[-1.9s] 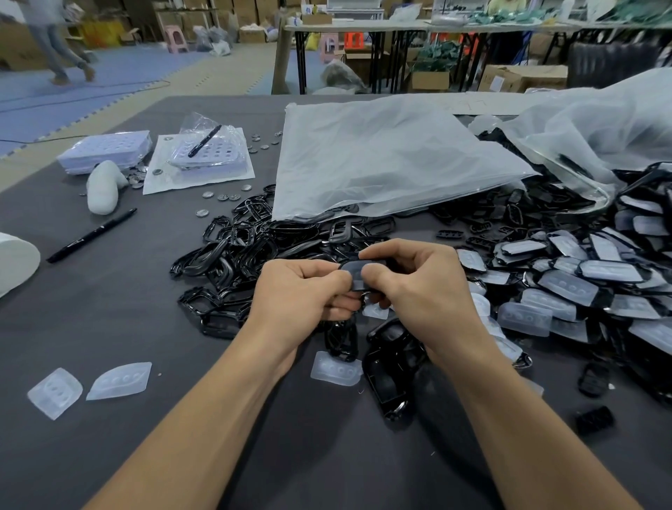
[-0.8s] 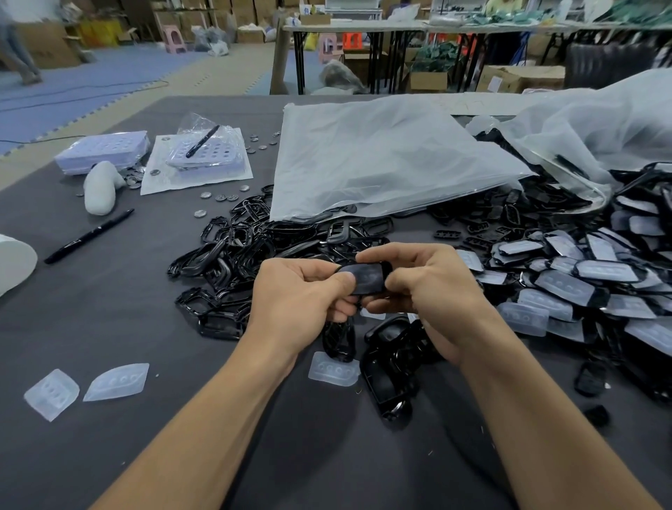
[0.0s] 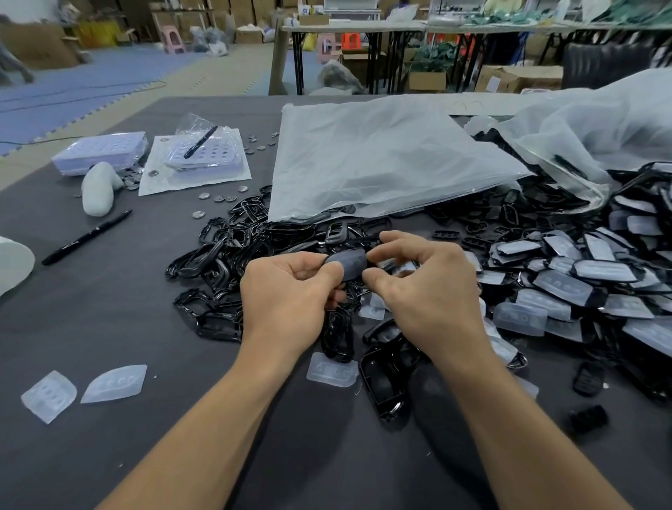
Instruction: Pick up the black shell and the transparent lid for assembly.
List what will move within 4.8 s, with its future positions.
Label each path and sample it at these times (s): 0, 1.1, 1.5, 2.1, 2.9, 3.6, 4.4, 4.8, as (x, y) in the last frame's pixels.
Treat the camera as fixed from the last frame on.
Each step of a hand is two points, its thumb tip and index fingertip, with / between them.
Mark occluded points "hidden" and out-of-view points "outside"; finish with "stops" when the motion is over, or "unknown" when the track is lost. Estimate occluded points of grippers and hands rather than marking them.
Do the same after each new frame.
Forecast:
black key shell with transparent lid: (348, 264) (354, 269) (358, 270) (365, 274) (604, 262) hidden hidden hidden
black key shell frame: hidden hidden hidden hidden hidden (356, 247) (307, 262) (310, 259)
left hand: (336, 266)/(340, 267) (343, 270)/(348, 272) (349, 273)/(357, 280) (349, 278)/(353, 283) (467, 281)/(478, 256) (358, 255)/(358, 232) (319, 259)/(312, 243) (305, 263)/(321, 234)
right hand: (360, 271)/(364, 257) (374, 252)/(383, 256) (370, 261)/(368, 263) (384, 277)/(363, 257) (598, 283)/(591, 254) (462, 221)/(445, 211) (448, 222)/(432, 222) (353, 247)/(351, 234)

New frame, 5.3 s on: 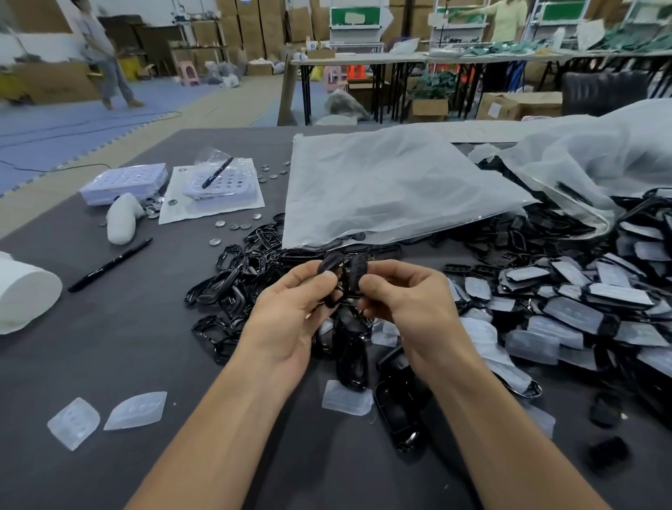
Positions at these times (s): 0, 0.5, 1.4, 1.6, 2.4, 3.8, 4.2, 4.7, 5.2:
black key shell frame: (332, 274) (330, 271) (352, 289) (360, 301) (359, 291) (349, 278) (343, 274) (348, 285) (337, 297)
small black button insert: (357, 270) (355, 272) (361, 295) hidden hidden hidden hidden hidden hidden
left hand: (335, 280)/(330, 264) (331, 283)/(335, 258) (342, 294)/(349, 272) (348, 303)/(360, 285) (351, 294)/(343, 269) (347, 289)/(346, 266) (339, 287)/(339, 260) (336, 273)/(343, 279) (330, 300)/(336, 282)
right hand: (356, 283)/(357, 276) (359, 282)/(353, 275) (369, 296)/(358, 290) (371, 302)/(357, 295) (370, 285)/(366, 277) (363, 290)/(371, 281) (358, 288)/(350, 283) (361, 291)/(352, 281) (385, 324)/(386, 315)

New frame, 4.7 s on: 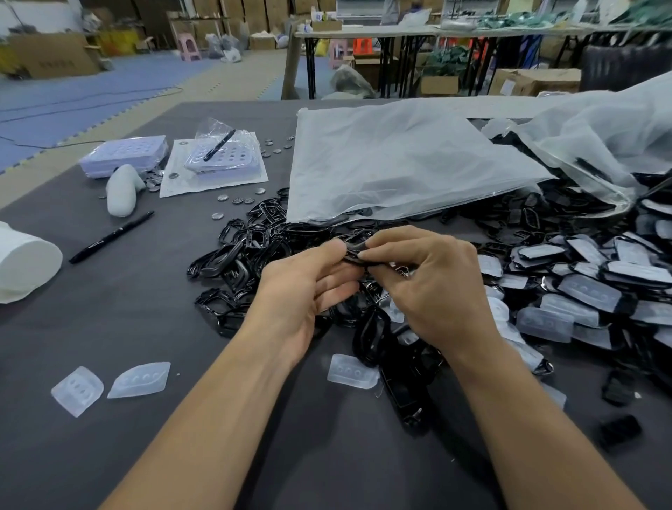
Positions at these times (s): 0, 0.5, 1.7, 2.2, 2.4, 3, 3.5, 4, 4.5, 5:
black key shell frame: (357, 258) (345, 271) (361, 292) (377, 290) (366, 284) (358, 267) (366, 275) (369, 269) (360, 257) (366, 261)
transparent lid: hidden (395, 300) (385, 267) (387, 254) (416, 238) (370, 268) (360, 269) (365, 260) (359, 256) (364, 260)
left hand: (345, 246)/(351, 252) (338, 274)/(344, 256) (353, 289)/(374, 266) (367, 287)/(383, 280) (357, 283)/(370, 273) (358, 264)/(358, 249) (368, 261)/(370, 255) (370, 280)/(382, 256) (351, 273)/(362, 244) (350, 258)/(358, 254)
right hand: (370, 264)/(361, 253) (393, 299)/(395, 290) (390, 252)/(392, 258) (388, 243)/(393, 244) (418, 231)/(420, 227) (368, 259)/(374, 253) (367, 258)/(369, 261) (371, 253)/(373, 256) (374, 259)/(374, 248) (379, 258)/(375, 250)

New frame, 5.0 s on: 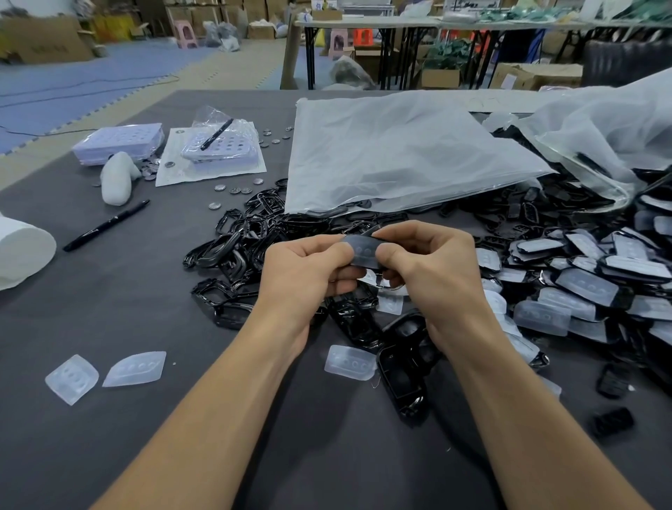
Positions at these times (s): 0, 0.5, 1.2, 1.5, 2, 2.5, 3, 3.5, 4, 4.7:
transparent lid: (362, 251) (366, 251) (365, 255) (365, 257) (361, 263) (364, 263) (365, 259) (365, 261) (371, 261) (362, 264)
left hand: (348, 249)/(356, 245) (348, 257)/(364, 247) (348, 257)/(355, 250) (354, 259)/(362, 252) (360, 257)/(366, 257) (350, 250)/(365, 252) (353, 269)/(364, 259) (354, 269)/(359, 255) (360, 268)/(366, 255) (352, 254)/(356, 255)
right hand: (377, 249)/(373, 241) (375, 255)/(375, 241) (378, 252)/(371, 244) (375, 255)/(368, 247) (365, 247)/(362, 256) (377, 251)/(361, 251) (370, 274)/(362, 253) (383, 265)/(367, 249) (391, 254)/(375, 253) (372, 266)/(367, 251)

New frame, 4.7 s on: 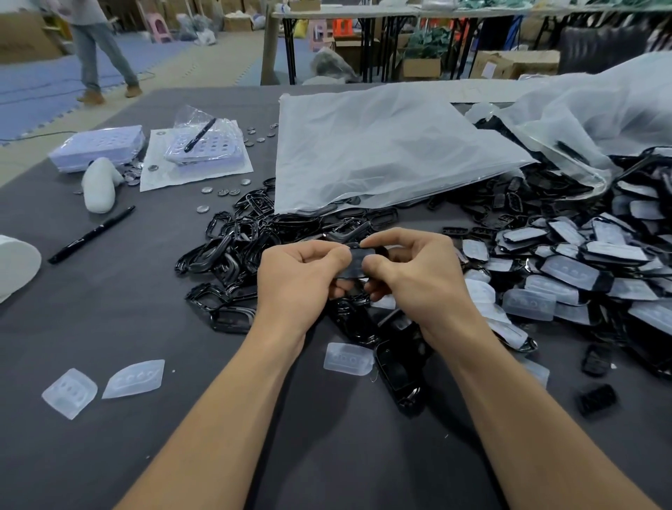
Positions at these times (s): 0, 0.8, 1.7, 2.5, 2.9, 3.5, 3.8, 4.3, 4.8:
black key shell frame: hidden hidden hidden (330, 225) (325, 226) (350, 243) (351, 251) (361, 248) (345, 229)
small black button insert: hidden hidden hidden (382, 226) (364, 236) (368, 243) (365, 253) stops
left hand: (346, 253)/(351, 254) (358, 246)/(367, 249) (377, 247)/(377, 201) (313, 238)/(324, 214) (310, 229)/(302, 214) (335, 243)/(337, 230) (340, 252)/(341, 236) (348, 247)/(349, 230) (337, 239)/(314, 203)
right hand: (366, 264)/(361, 250) (370, 283)/(363, 257) (510, 231)/(490, 218) (380, 226)/(379, 222) (367, 249)/(354, 239) (364, 253)/(358, 239) (364, 258)/(361, 248) (378, 222)/(355, 242) (368, 258)/(357, 248)

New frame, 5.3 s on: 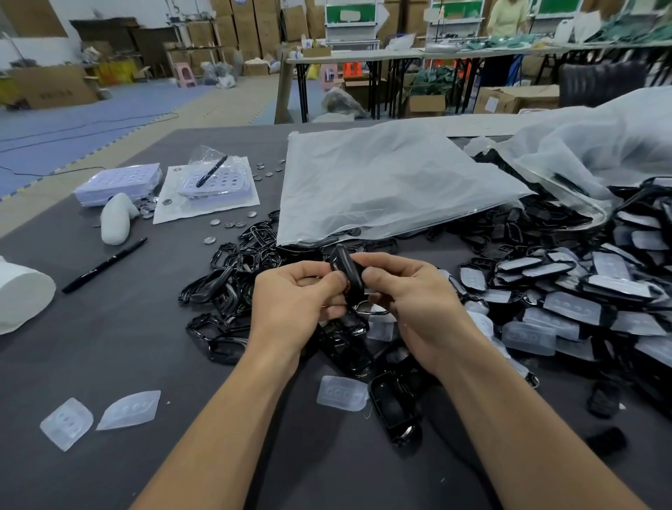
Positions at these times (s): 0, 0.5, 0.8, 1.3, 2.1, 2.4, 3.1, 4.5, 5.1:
black key shell frame: (348, 272) (349, 268) (352, 272) (345, 271) (293, 263) (291, 264) (329, 280) (351, 289) (350, 287)
transparent lid: hidden hidden hidden hidden (324, 301) (325, 303) (360, 287) (353, 282) (364, 267)
left hand: (344, 277)/(341, 277) (345, 275)/(334, 277) (353, 282)/(346, 272) (333, 269)/(336, 259) (285, 267)/(285, 253) (282, 269)/(281, 253) (318, 282)/(324, 268) (340, 280)/(351, 272) (333, 272)/(354, 272)
right hand: (360, 275)/(346, 263) (354, 286)/(343, 269) (361, 295)/(352, 266) (348, 282)/(346, 272) (362, 279)/(338, 263) (331, 301)/(325, 301) (356, 270)/(349, 268) (343, 273)/(352, 259) (365, 259)/(370, 265)

